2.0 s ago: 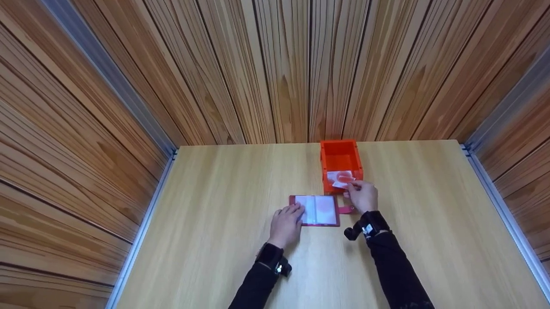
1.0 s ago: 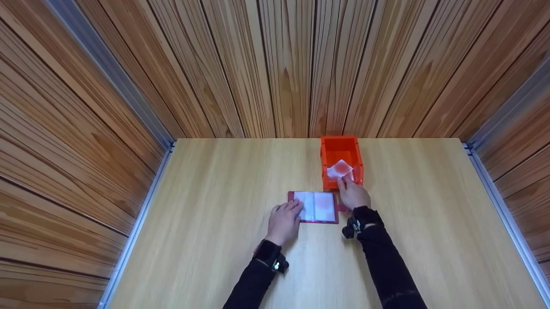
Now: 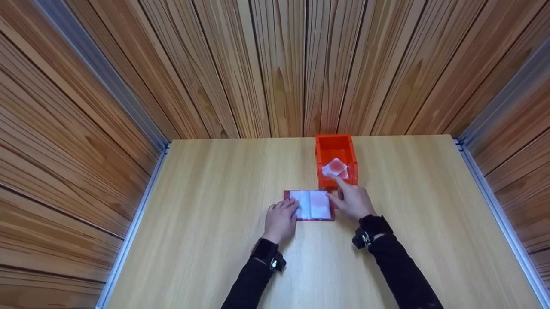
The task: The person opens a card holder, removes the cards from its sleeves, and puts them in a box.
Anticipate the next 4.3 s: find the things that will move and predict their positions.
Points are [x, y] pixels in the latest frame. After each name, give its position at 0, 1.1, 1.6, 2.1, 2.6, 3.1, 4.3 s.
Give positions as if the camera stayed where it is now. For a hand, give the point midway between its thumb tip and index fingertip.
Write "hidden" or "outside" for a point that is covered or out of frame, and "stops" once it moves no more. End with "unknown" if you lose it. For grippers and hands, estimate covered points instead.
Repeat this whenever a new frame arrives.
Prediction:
right hand: [331, 188] [330, 209] [334, 209] [330, 203] [312, 204] [314, 206] [328, 205]

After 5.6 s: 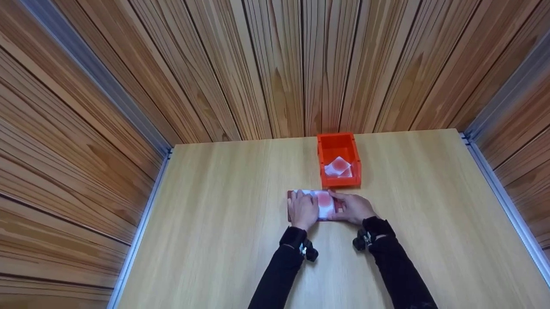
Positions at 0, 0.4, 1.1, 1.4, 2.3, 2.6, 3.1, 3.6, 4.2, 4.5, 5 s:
white card with red spots: [325, 205] [324, 205] [314, 204] [306, 204] [315, 193] [321, 192] [324, 188] [339, 168] [348, 172] [343, 174] [339, 172]
left hand: [318, 201] [320, 201] [311, 200] [303, 200] [310, 190] [316, 190] [313, 194] [306, 205] stops
right hand: [333, 205] [333, 205] [333, 205] [332, 205] [336, 197] [333, 194] [334, 190] [348, 173] [354, 175] [350, 180] [345, 181]

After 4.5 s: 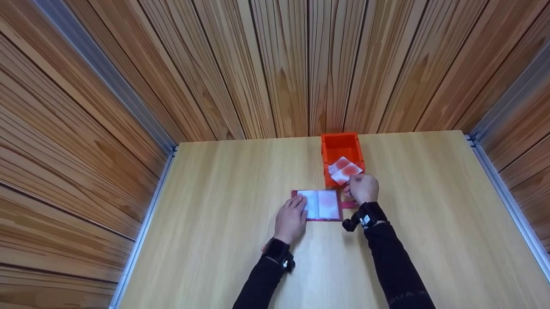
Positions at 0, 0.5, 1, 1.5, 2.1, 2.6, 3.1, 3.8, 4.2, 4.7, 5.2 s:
right hand: [354, 180] [348, 181] [351, 183] [335, 204] [334, 205] [337, 208] [325, 198] [317, 208] [330, 206] [336, 206] [336, 207]

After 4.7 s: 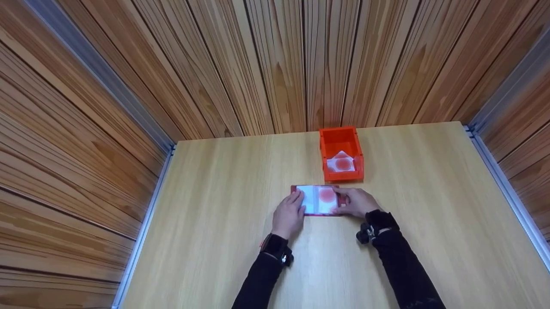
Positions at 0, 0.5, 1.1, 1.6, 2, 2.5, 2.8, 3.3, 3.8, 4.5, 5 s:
white card with red spots: [327, 200] [327, 200] [327, 200] [327, 200] [328, 200] [322, 197] [309, 196] [310, 196] [317, 184] stops
left hand: [308, 200] [316, 201] [321, 198] [321, 198] [323, 198] [319, 199] [307, 197] [306, 198] [314, 186] stops
right hand: [336, 200] [336, 201] [336, 200] [337, 200] [336, 200] [338, 201] [337, 201] [336, 201] [336, 200] [336, 184] [329, 187]

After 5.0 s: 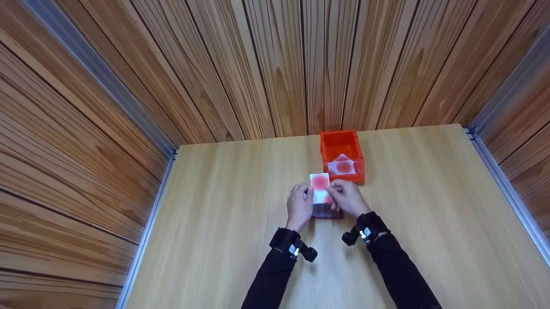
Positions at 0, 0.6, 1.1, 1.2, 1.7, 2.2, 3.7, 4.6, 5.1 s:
white card with red spots: [321, 188] [342, 159] [355, 152] [356, 154] [348, 172] [344, 167] stops
left hand: [318, 191] [315, 203] stops
right hand: [330, 190] [351, 164] [364, 156] [363, 156] [355, 171] [348, 171] [346, 172] [336, 197] [335, 204]

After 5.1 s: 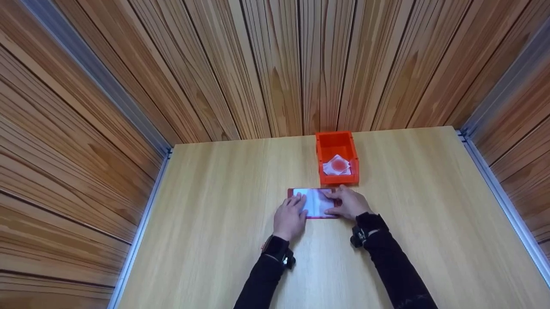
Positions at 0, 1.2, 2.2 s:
right hand: [330, 204] [328, 193] [312, 200]

